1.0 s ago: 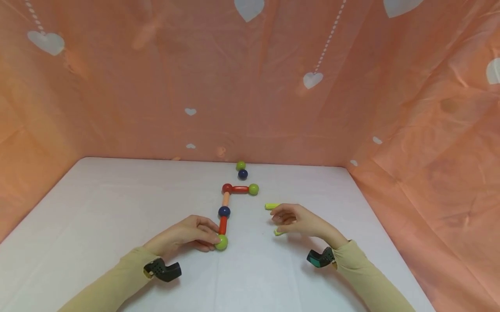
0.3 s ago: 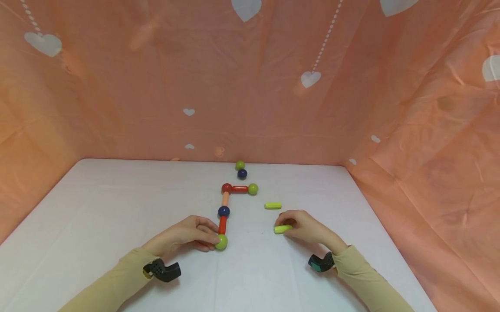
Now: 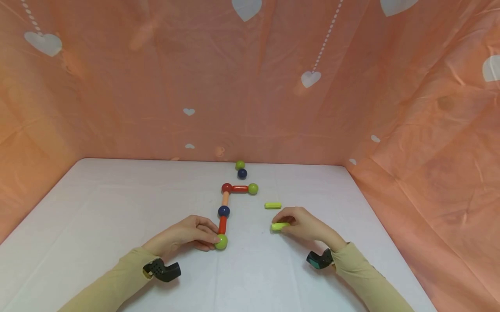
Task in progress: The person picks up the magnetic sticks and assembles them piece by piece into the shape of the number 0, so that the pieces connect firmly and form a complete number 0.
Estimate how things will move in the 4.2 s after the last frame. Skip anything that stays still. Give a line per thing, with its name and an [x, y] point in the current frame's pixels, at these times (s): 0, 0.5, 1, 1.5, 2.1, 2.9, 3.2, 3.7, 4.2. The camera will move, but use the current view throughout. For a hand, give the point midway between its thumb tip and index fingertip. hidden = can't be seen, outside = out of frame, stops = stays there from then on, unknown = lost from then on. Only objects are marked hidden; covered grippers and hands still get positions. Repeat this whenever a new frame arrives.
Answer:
lime green magnetic stick: [280, 226] [256, 232] [243, 242] [239, 241] stops
right hand: [273, 228] [250, 234] [236, 244] [232, 243] [230, 240] [231, 244] [232, 241] [247, 193] [243, 171]

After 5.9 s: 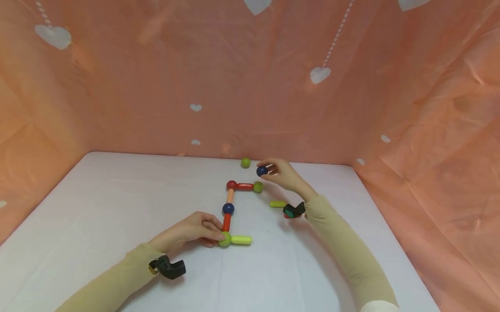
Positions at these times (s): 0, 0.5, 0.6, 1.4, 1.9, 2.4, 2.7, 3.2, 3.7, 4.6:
dark blue magnetic ball: [262, 171] [270, 196] [271, 205] [260, 236] [259, 240] stops
red magnetic stick: [293, 214] [293, 214] [293, 214] [293, 214] [293, 214] [293, 214] [293, 214] [293, 214] [294, 214] [260, 216]
right hand: [256, 172] [265, 198] [265, 206] [256, 238] [254, 242] [255, 241] [269, 224] [287, 214] [285, 215] [255, 211]

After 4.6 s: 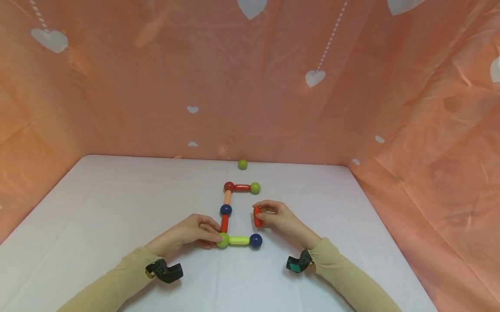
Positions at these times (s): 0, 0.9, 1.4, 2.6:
left hand: [219, 235] [219, 236] [219, 234] [233, 162]
right hand: [253, 211] [252, 218] stops

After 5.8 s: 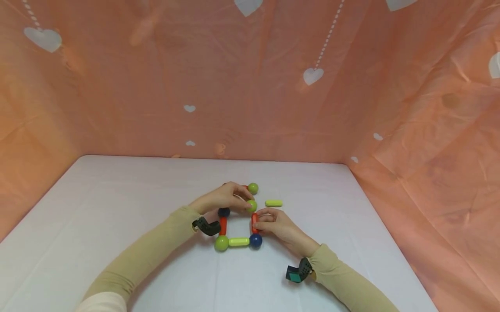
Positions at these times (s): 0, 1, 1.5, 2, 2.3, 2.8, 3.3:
left hand: [250, 204] [252, 203] [240, 193] [217, 201] [220, 208] stops
right hand: [252, 221] [253, 211] [251, 211] [252, 212] [252, 211] [271, 189] [267, 202]

